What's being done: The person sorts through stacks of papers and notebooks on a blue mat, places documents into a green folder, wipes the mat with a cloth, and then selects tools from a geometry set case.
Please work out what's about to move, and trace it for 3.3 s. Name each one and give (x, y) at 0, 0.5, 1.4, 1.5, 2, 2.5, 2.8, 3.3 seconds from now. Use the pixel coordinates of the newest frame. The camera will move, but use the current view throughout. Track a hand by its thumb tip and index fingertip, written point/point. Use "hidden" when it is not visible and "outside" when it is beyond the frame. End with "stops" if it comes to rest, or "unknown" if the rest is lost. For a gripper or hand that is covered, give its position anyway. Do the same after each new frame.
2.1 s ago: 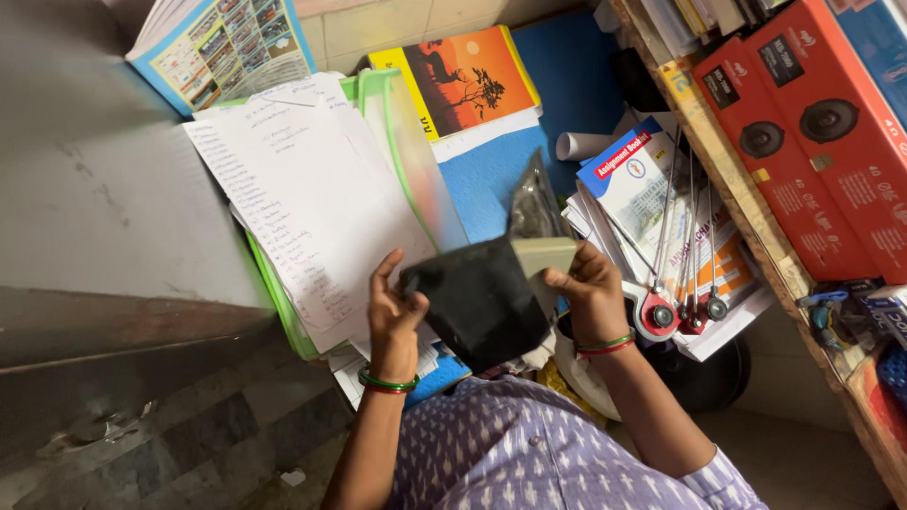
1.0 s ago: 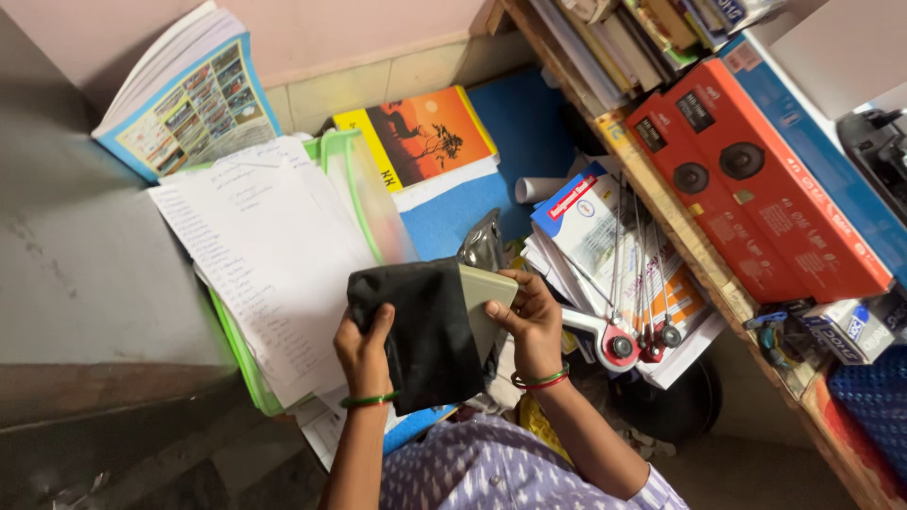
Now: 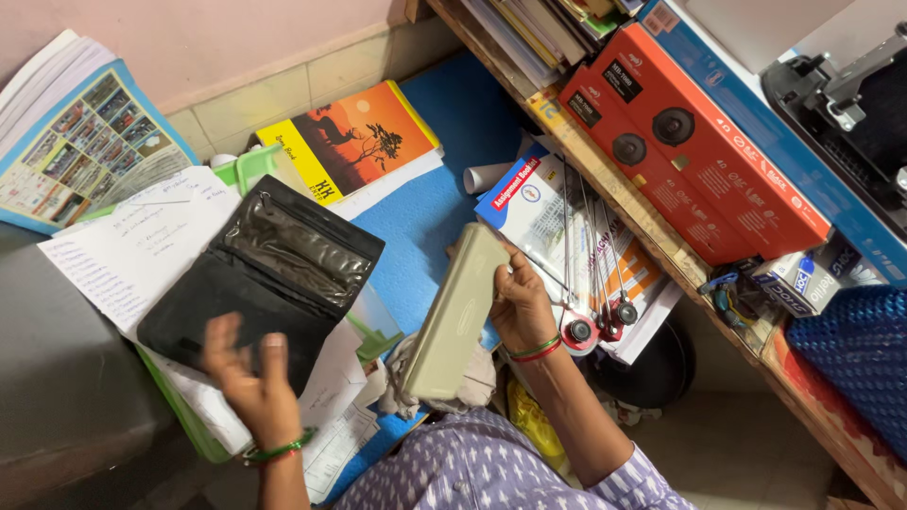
beige geometry set case: (453, 312) (437, 335) (485, 344) (487, 343) (490, 348) (494, 354) (496, 357) (507, 361)
left hand: (278, 337)/(219, 319) (458, 369)/(391, 292) (510, 372)/(458, 293) (509, 374)/(460, 290) (508, 380)/(467, 293) (506, 386)/(471, 300) (503, 393)/(473, 304) (494, 391)/(482, 319)
right hand: (499, 261)/(487, 242) (459, 291)/(476, 270) (509, 347)/(479, 276) (514, 347)/(483, 273) (519, 353)/(487, 271) (518, 359)/(501, 266) (520, 368)/(500, 269) (551, 370)/(512, 274)

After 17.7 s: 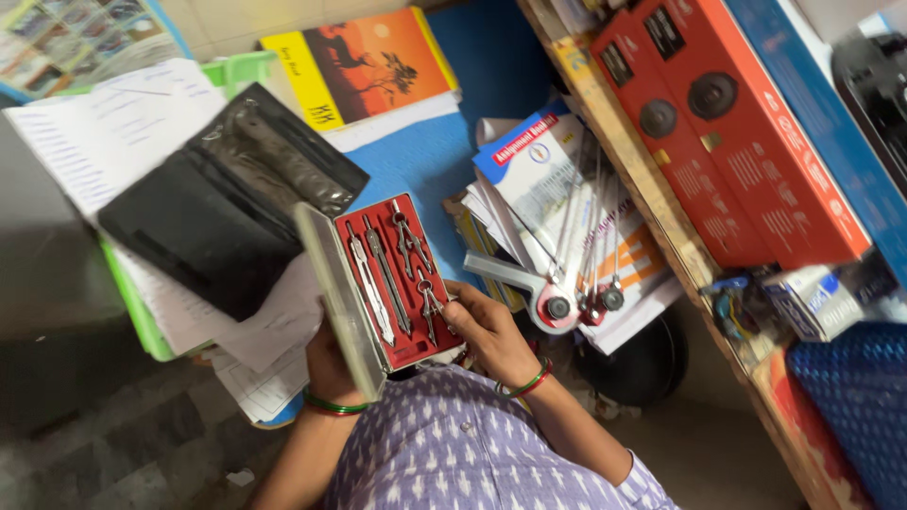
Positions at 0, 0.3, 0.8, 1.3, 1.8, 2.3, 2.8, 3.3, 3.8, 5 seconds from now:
beige geometry set case: (383, 290) (322, 320) (286, 450) (326, 445) (297, 431) (303, 400) (331, 374) (361, 373) (380, 371) (410, 369)
left hand: (326, 300)/(359, 280) (309, 339)/(299, 298) outside/(246, 459) (270, 492)/(322, 451) (250, 478)/(273, 430) (263, 446)/(290, 393) (278, 425)/(313, 375) (295, 410)/(339, 373) (319, 404)/(331, 378) (357, 381)/(364, 377)
right hand: (447, 311)/(433, 290) (379, 334)/(365, 300) (311, 415)/(279, 380) (268, 406)/(271, 404) (322, 383)/(290, 362) (321, 343)/(277, 319) (351, 317)/(321, 303) (382, 323)/(372, 309) (437, 338)/(435, 320) (461, 340)/(445, 300)

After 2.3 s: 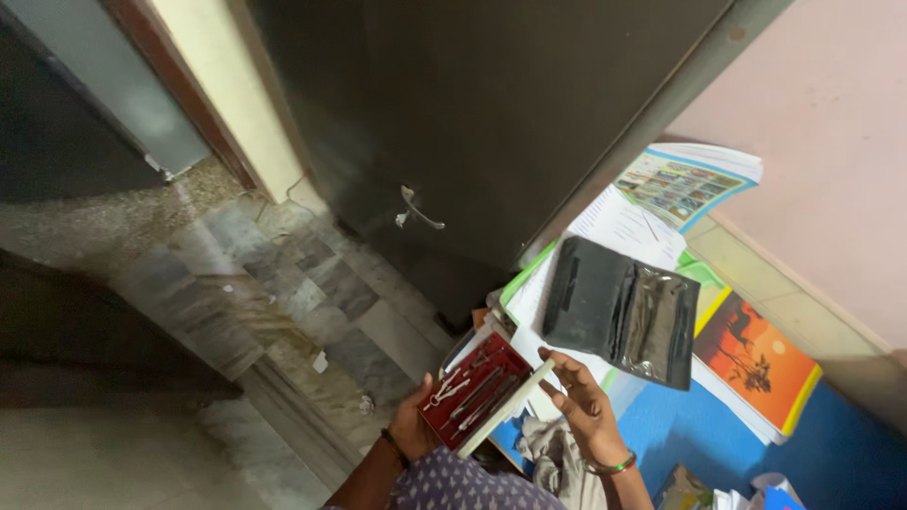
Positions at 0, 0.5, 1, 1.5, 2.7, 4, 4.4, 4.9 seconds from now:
beige geometry set case: (482, 392) (494, 405) (517, 435) (542, 456) (547, 485) (566, 490) (563, 482) (563, 482)
left hand: (426, 371)/(466, 376) (436, 374)/(477, 388) (465, 387)/(500, 412) (488, 408)/(503, 408) (510, 433)/(511, 438) (545, 460)/(546, 447) (550, 477)/(551, 454) (552, 478)/(553, 457)
right hand: (555, 396)/(554, 354) (557, 408)/(558, 378) (574, 441)/(580, 426) (610, 506)/(620, 497) outside/(629, 500) outside/(615, 507) (582, 504)/(599, 495) (584, 508)/(603, 501)

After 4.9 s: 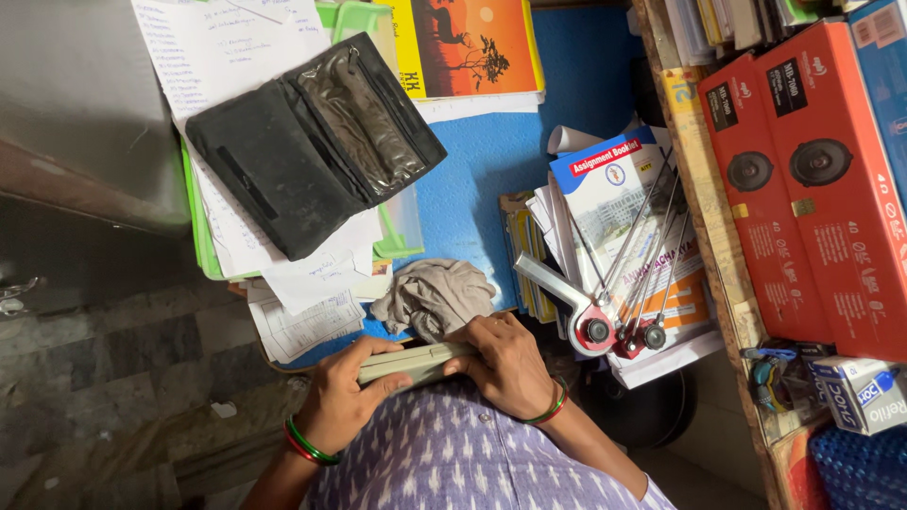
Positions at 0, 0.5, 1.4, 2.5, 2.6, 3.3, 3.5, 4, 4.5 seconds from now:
black pouch with flap: (315, 144) (315, 144) (314, 140) (321, 111) (324, 114) (334, 130) (335, 138) stops
beige geometry set case: (418, 366) (421, 339) (474, 278) (272, 141) (264, 148) (295, 168) (299, 166) (291, 160) (295, 154)
left hand: (409, 374)/(397, 353) (394, 329)/(392, 311) (278, 180)/(300, 145) (279, 191)/(288, 169) (271, 189)/(282, 167) (251, 186)/(259, 162) (257, 193)/(266, 166) (242, 183)/(260, 162) (247, 180)/(270, 159)
right hand: (446, 366)/(455, 340) (455, 346)/(468, 324) (502, 299)/(501, 294) (338, 195)/(352, 165) (334, 195)/(336, 162) (356, 213)/(329, 170) (355, 212)/(335, 170) (353, 210)/(327, 163) (362, 214)/(332, 160)

